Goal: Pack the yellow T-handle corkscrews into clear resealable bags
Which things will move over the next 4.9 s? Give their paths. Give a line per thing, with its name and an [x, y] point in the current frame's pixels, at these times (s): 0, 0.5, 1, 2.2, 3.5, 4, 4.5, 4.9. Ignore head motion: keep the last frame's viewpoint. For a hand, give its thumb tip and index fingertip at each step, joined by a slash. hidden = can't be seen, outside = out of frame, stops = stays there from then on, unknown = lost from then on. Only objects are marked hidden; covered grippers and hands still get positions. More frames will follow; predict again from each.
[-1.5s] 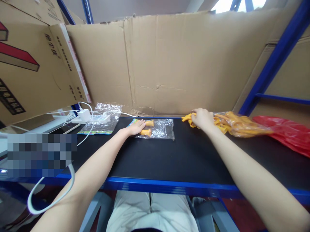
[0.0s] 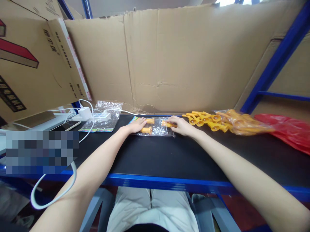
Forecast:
clear resealable bag with colorful header: [153, 126] [153, 126] [154, 127] [158, 131] [160, 127] stops
yellow T-handle corkscrew: [169, 124] [167, 127] [170, 122] [166, 126] [163, 124] [160, 126] [158, 126] [158, 124]
left hand: [147, 121]/[146, 119] [147, 121]/[147, 119] [148, 121]/[148, 120] [151, 119]/[153, 128] [150, 115]/[150, 116] [149, 116]/[147, 114] unknown
right hand: [171, 127]/[165, 122] [176, 129]/[175, 128] [178, 125]/[178, 125] [175, 130]/[175, 128] [175, 125]/[175, 124] [166, 128]/[172, 130] [163, 132]/[169, 128] [164, 130]/[168, 127]

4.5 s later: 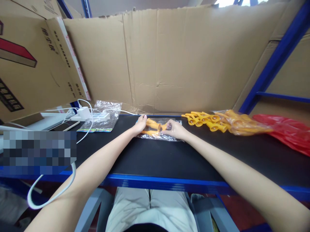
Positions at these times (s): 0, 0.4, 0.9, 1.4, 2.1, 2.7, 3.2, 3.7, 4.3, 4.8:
clear resealable bag with colorful header: [158, 129] [157, 129] [154, 127] [154, 127] [154, 127] [156, 127] [156, 126] [155, 127] [152, 126] [152, 126]
yellow T-handle corkscrew: hidden hidden hidden hidden hidden [191, 119] [186, 121] [185, 124] [180, 129] [174, 119]
right hand: [162, 132]/[168, 128] [163, 130]/[167, 128] [164, 131]/[163, 126] [165, 130]/[163, 127] [165, 131]/[162, 128] [173, 122]/[171, 124] [187, 126]/[186, 123] [183, 126]/[181, 126] [183, 128]/[180, 128] [180, 119]/[176, 119]

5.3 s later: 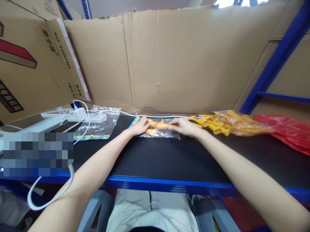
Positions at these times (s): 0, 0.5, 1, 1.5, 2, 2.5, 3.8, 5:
yellow T-handle corkscrew: [168, 126] [166, 129] [159, 131] [155, 130] [155, 131] hidden hidden hidden
yellow T-handle corkscrew: [197, 126] [197, 126] [197, 126] [197, 126] [197, 126] [192, 130] [170, 125] [166, 129]
left hand: [150, 123]/[150, 125] [148, 118]/[151, 123] [148, 117]/[150, 119] [145, 120]/[145, 117] [145, 123]/[146, 118] [144, 124]/[145, 118] [145, 121]/[146, 119] [154, 120]/[152, 118]
right hand: [170, 127]/[167, 126] [168, 131]/[166, 129] [167, 130]/[163, 125] [167, 131]/[166, 132] [168, 130]/[164, 130] [193, 128]/[187, 126] [173, 127]/[171, 126] [172, 127]/[172, 126]

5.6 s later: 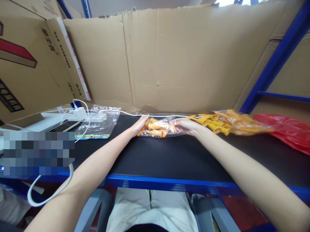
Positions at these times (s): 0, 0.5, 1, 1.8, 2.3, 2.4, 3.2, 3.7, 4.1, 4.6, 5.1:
clear resealable bag with colorful header: [159, 127] [159, 128] [158, 128] [157, 128] [153, 130] [152, 131] [162, 144] [161, 141] [161, 140] [159, 141] [159, 142]
left hand: [150, 115]/[150, 118] [151, 118]/[150, 117] [151, 120]/[152, 118] [148, 122]/[149, 117] [143, 122]/[147, 118] [143, 120]/[146, 118] [149, 123]/[149, 124] [148, 121]/[146, 121] [147, 125]/[148, 121] [141, 126]/[146, 129] [144, 124]/[146, 128]
right hand: [170, 125]/[170, 124] [167, 127]/[163, 124] unknown

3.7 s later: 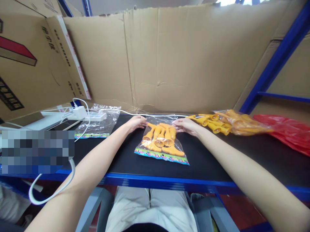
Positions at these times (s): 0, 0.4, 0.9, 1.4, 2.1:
clear resealable bag with colorful header: [161, 140] [161, 140] [159, 140] [158, 141] [160, 146]
left hand: [148, 121]/[146, 121] [147, 125]/[148, 121] [141, 125]/[146, 129] [144, 124]/[146, 128] [151, 123]/[152, 127]
right hand: [174, 124]/[174, 124] [173, 125]/[171, 122] [177, 128]/[175, 129] [171, 123]/[177, 129] [165, 128]/[164, 131]

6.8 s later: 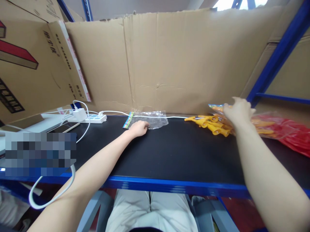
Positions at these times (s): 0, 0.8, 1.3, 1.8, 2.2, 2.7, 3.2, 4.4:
clear resealable bag with colorful header: [146, 120] [147, 120] [147, 120] [147, 120] [147, 120] [145, 122] [140, 124] [152, 125]
yellow T-handle corkscrew: [192, 119] [191, 121] [188, 121] [183, 123] [184, 124] [172, 124] [165, 130] [163, 131]
left hand: [146, 128]/[150, 127] [149, 129]/[150, 126] [149, 129]/[151, 126] [149, 129]/[151, 126] [149, 129]/[151, 128] [148, 126]/[145, 130] [156, 129]/[152, 133] [160, 127]/[161, 129]
right hand: [226, 104]/[232, 98] [195, 128]/[191, 124] [192, 128]/[187, 125] [192, 128]/[191, 129] [193, 129]/[193, 129] [180, 126]/[179, 124] [173, 133]/[171, 130] [164, 136]/[162, 132]

